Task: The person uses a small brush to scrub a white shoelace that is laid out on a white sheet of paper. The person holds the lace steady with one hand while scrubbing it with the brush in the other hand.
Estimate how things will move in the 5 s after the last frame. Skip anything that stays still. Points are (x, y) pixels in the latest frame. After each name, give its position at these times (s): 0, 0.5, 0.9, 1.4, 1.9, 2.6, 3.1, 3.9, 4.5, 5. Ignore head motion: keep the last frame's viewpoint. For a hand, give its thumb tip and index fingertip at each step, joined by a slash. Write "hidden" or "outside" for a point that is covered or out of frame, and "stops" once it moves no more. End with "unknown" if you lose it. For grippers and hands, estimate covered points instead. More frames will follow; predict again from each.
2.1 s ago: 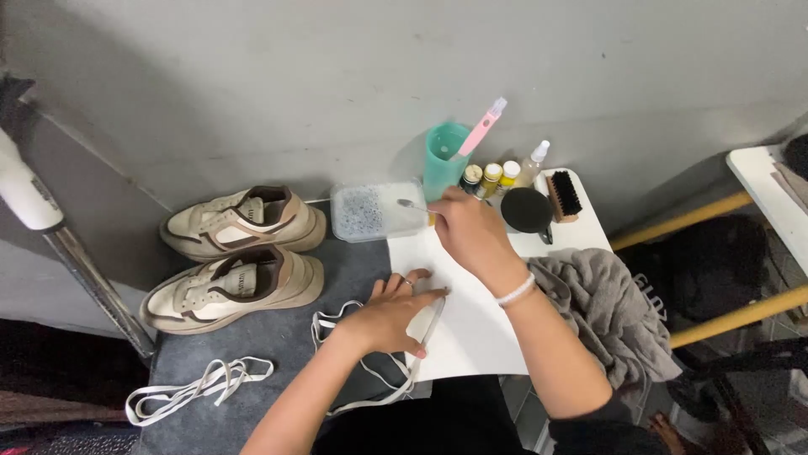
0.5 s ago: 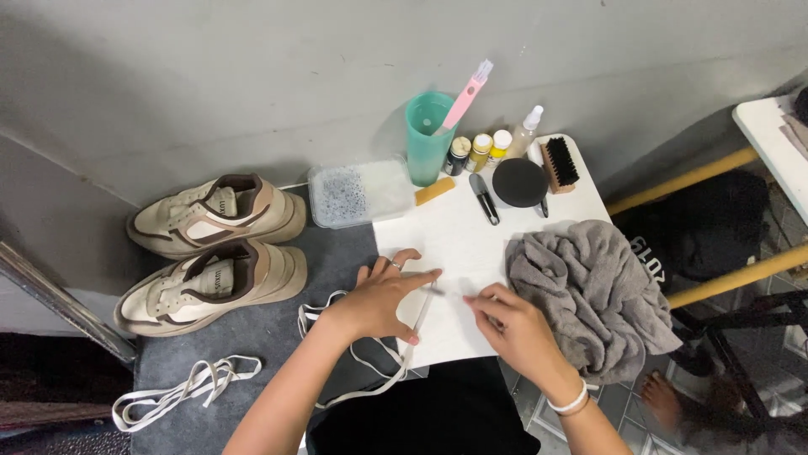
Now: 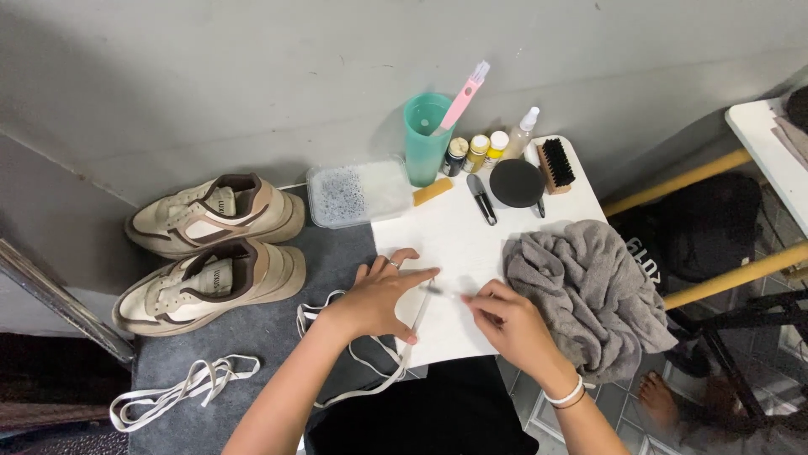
small clear-handled toothbrush: (457, 296) (454, 307) (450, 307) (460, 297) (447, 322) (458, 305) (451, 315) (454, 313) (445, 322) (451, 312)
right hand: (470, 312)/(461, 306) (470, 320)/(457, 308) (469, 322)/(455, 313) (473, 317)/(460, 302) (463, 336)/(451, 329) (472, 322)/(461, 309) (468, 328)/(453, 313) (466, 330)/(455, 319) (462, 331)/(445, 324) (465, 327)/(451, 313)

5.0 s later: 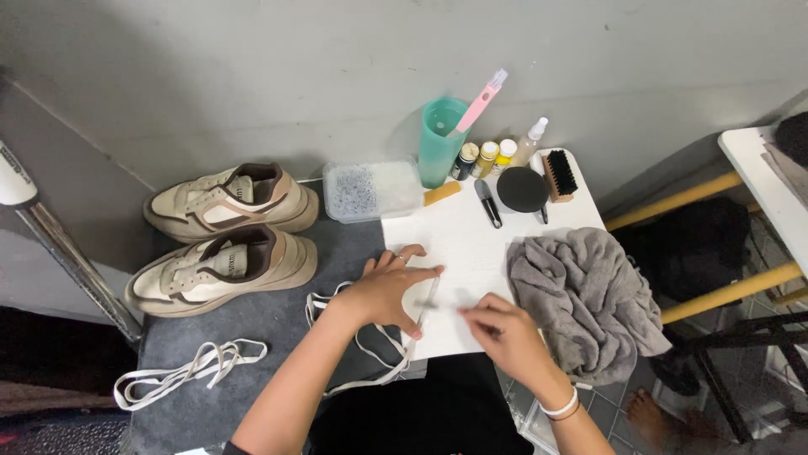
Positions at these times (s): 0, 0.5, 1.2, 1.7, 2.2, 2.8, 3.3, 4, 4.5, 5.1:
small clear-handled toothbrush: (454, 310) (461, 310) (456, 317) (462, 307) (456, 305) (466, 297) (454, 312) (462, 308) (456, 315) (450, 324)
right hand: (467, 325)/(455, 311) (476, 325)/(466, 321) (473, 327)/(462, 325) (477, 318)/(467, 315) (471, 317)/(462, 314) (480, 311)/(472, 307) (471, 326)/(461, 324) (477, 322)/(470, 324) (471, 331)/(463, 332) (469, 332)/(461, 332)

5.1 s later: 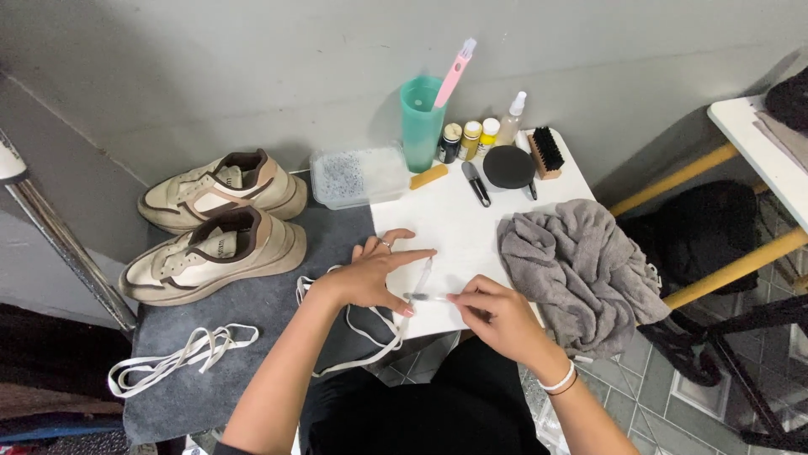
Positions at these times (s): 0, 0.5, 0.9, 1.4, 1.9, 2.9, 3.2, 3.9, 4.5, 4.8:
small clear-handled toothbrush: (442, 298) (449, 292) (449, 291) (451, 282) (458, 266) (457, 274) (446, 289) stops
right hand: (462, 305)/(453, 306) (467, 303)/(460, 305) (467, 303)/(458, 302) (468, 295)/(456, 291) (476, 279)/(466, 274) (473, 290)/(462, 285) (466, 301)/(455, 299) (464, 305)/(454, 302) (466, 298)/(456, 297) (467, 298)/(457, 298)

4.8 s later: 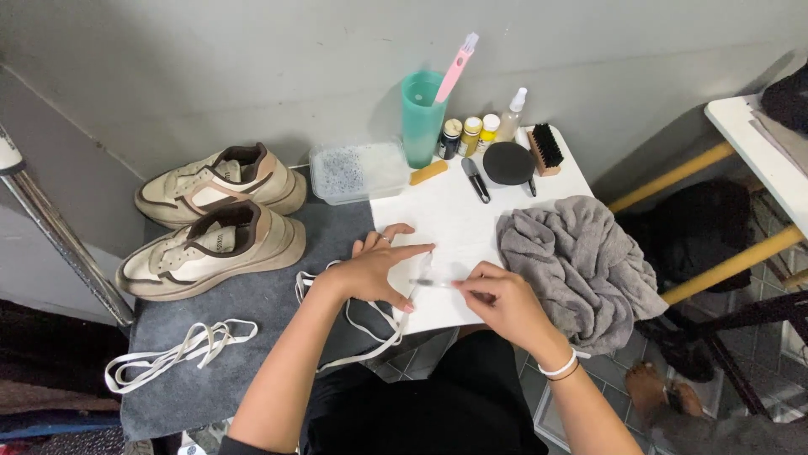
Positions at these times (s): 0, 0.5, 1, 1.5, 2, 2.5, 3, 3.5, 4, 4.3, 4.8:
small clear-handled toothbrush: (448, 284) (457, 270) (453, 278) (445, 290) (451, 284) (455, 274) (449, 285) (447, 289) (453, 277) stops

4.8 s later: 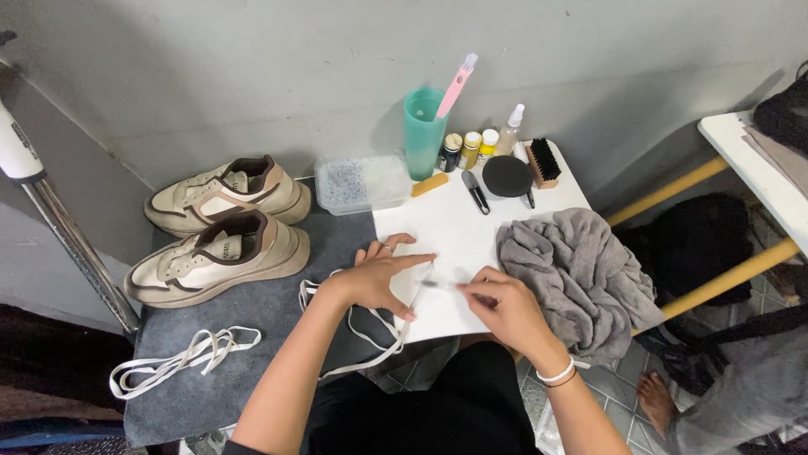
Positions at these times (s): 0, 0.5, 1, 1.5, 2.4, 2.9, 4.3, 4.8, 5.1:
small clear-handled toothbrush: (452, 287) (450, 285) (459, 271) (452, 282) (459, 273) (462, 271) (452, 287) (451, 292) (457, 283)
right hand: (469, 297)/(458, 296) (466, 296)/(458, 297) (474, 283)/(465, 281) (469, 290)/(459, 288) (475, 286)/(464, 283) (476, 284)/(468, 282) (469, 301)/(459, 299) (469, 305)/(459, 307) (475, 295)/(465, 293)

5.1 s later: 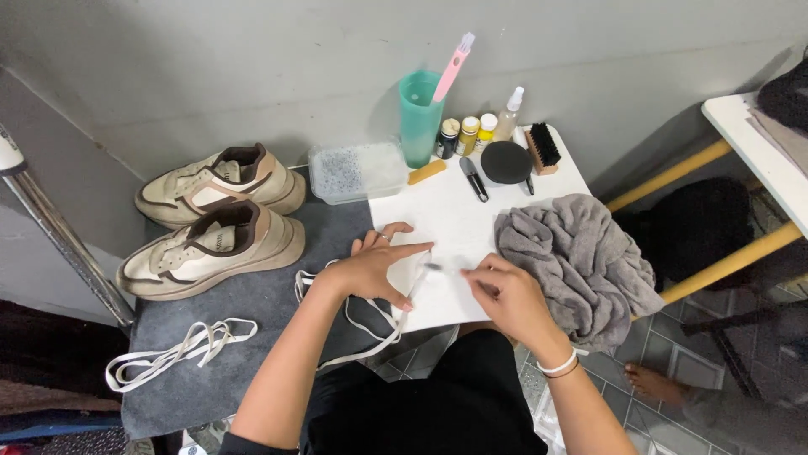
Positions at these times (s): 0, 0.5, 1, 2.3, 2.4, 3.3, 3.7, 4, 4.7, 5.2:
small clear-handled toothbrush: (456, 272) (449, 283) (444, 290) (457, 268) (451, 285) (449, 287) (450, 284) (451, 280) (458, 270) (454, 276)
right hand: (474, 284)/(464, 283) (466, 298)/(454, 300) (464, 299)/(457, 301) (475, 281)/(467, 281) (467, 294)/(458, 297) (466, 294)/(459, 296) (471, 296)/(458, 298) (467, 294)/(459, 294) stops

